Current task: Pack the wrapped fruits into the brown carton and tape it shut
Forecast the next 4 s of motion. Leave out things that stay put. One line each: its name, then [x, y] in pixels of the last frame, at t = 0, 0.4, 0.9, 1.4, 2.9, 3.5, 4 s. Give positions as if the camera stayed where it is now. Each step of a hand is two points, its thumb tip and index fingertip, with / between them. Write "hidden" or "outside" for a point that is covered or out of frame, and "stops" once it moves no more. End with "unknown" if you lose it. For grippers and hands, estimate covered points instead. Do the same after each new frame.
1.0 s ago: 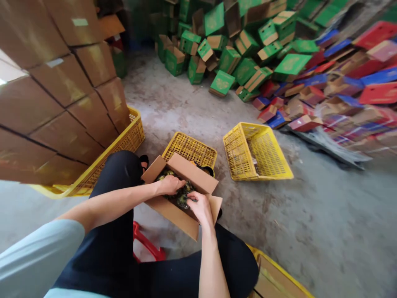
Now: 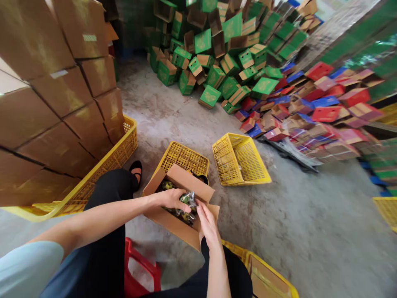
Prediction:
green fruit in dotted plastic wrap: [189, 201] [195, 203] [199, 205] [194, 206] hidden hidden hidden
left hand: [191, 210]/[187, 201] [192, 212]/[194, 196] [195, 202]/[190, 195] [195, 207]/[193, 200] [194, 196]/[194, 194] [178, 201]/[180, 196] [180, 200]/[180, 201]
right hand: [196, 205]/[193, 200] [207, 197]/[202, 196] [213, 202]/[209, 200] [195, 209]/[198, 191] [193, 206]/[193, 193] [207, 206]/[202, 197] [204, 207]/[198, 203]

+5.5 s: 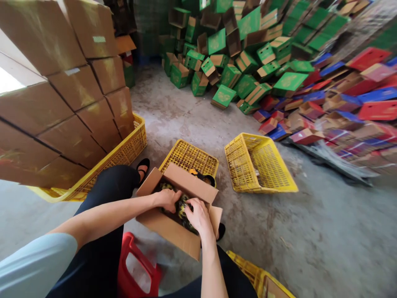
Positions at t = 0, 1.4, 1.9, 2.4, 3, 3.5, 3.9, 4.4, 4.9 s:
yellow fruit in dotted plastic wrap: [187, 208] hidden hidden hidden [187, 199] [189, 201] [191, 202] [193, 204] [193, 206]
left hand: [172, 210]/[177, 195] [181, 208]/[186, 205] [177, 209]/[187, 200] [173, 203]/[178, 202] [169, 191]/[174, 193] [179, 202]/[182, 193] [177, 207]/[177, 209] [180, 203]/[178, 205] [176, 203]/[177, 206]
right hand: [188, 205]/[184, 203] [187, 207]/[189, 198] [194, 201]/[191, 194] [190, 208]/[188, 203] [193, 196]/[189, 199] [192, 209]/[192, 197] [193, 207]/[189, 202] [201, 203]/[200, 205] [200, 207]/[200, 200]

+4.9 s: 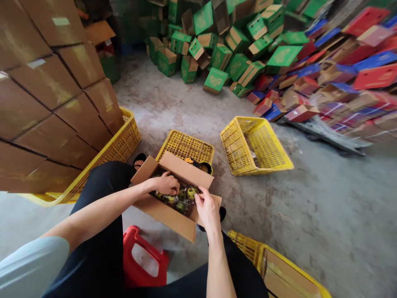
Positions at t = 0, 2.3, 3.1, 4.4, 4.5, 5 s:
yellow fruit in dotted plastic wrap: [192, 194] [189, 193] [185, 193] [187, 182] [187, 180] [189, 178]
left hand: [174, 192]/[175, 195] [176, 199]/[179, 196] [191, 191]/[194, 182] [184, 168]/[183, 170] [183, 168]/[183, 169] [184, 166]/[185, 167]

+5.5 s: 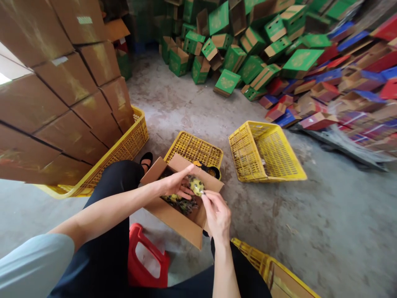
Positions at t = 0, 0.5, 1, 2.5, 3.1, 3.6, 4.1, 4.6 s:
yellow fruit in dotted plastic wrap: [197, 186] [198, 185] [205, 188] [204, 184] [201, 191] stops
left hand: [194, 167]/[197, 178] [197, 179]/[197, 167] [200, 180]/[201, 180] [198, 172]/[195, 175] [201, 182]/[201, 180] [202, 187]/[202, 183] [199, 177]/[199, 184] [202, 189]/[202, 181]
right hand: [205, 196]/[203, 196] [209, 190]/[208, 185] [213, 192]/[212, 189] [215, 192]/[215, 189] [212, 194]/[213, 189] [211, 192]/[212, 195] [213, 191]/[213, 195] [215, 189]/[208, 184]

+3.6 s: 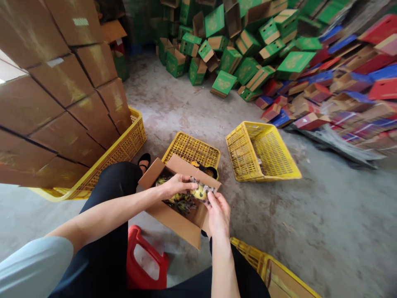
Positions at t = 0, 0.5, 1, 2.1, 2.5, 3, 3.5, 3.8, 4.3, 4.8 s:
left hand: [200, 187]/[200, 183] [197, 177]/[196, 184] [199, 189]/[199, 181] [199, 192]/[199, 181] [201, 191]/[200, 173] [201, 200]/[202, 189] [198, 181]/[198, 186] [198, 187]/[199, 183] [198, 187]/[197, 173] [197, 182]/[193, 184]
right hand: [209, 191]/[210, 195] [210, 190]/[210, 194] [213, 189]/[206, 184] [206, 191]/[211, 181] [209, 192]/[208, 190] [209, 190]/[207, 187] [213, 192]/[211, 190] [209, 194]/[208, 188] [209, 193]/[212, 183] [210, 190]/[209, 186]

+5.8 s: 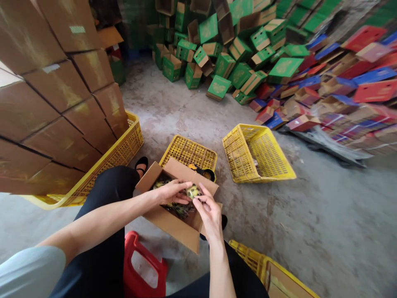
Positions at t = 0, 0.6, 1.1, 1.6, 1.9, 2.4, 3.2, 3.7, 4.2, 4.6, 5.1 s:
green fruit in dotted plastic wrap: hidden hidden hidden hidden [189, 199] [198, 186] [197, 183] [200, 186] stops
yellow fruit in dotted plastic wrap: [194, 192] [192, 191] [213, 202] [211, 209] [208, 209] [194, 209] [194, 212] stops
left hand: [193, 181]/[193, 186] [195, 196]/[195, 178] [187, 201]/[193, 198] [182, 212]/[185, 209] [190, 191]/[189, 192] [198, 176]/[193, 176] [191, 166]/[191, 170] [195, 172]/[193, 176] [197, 174]/[198, 179] [194, 171]/[200, 185] [199, 180]/[199, 177]
right hand: [196, 198]/[195, 200] [195, 198]/[197, 188] [211, 201]/[217, 195] [206, 205]/[213, 199] [201, 205]/[210, 193] [194, 210]/[194, 207] [212, 187]/[207, 187] [219, 187]/[211, 185] [217, 188]/[213, 187] [215, 189]/[211, 186] [218, 187]/[216, 179]

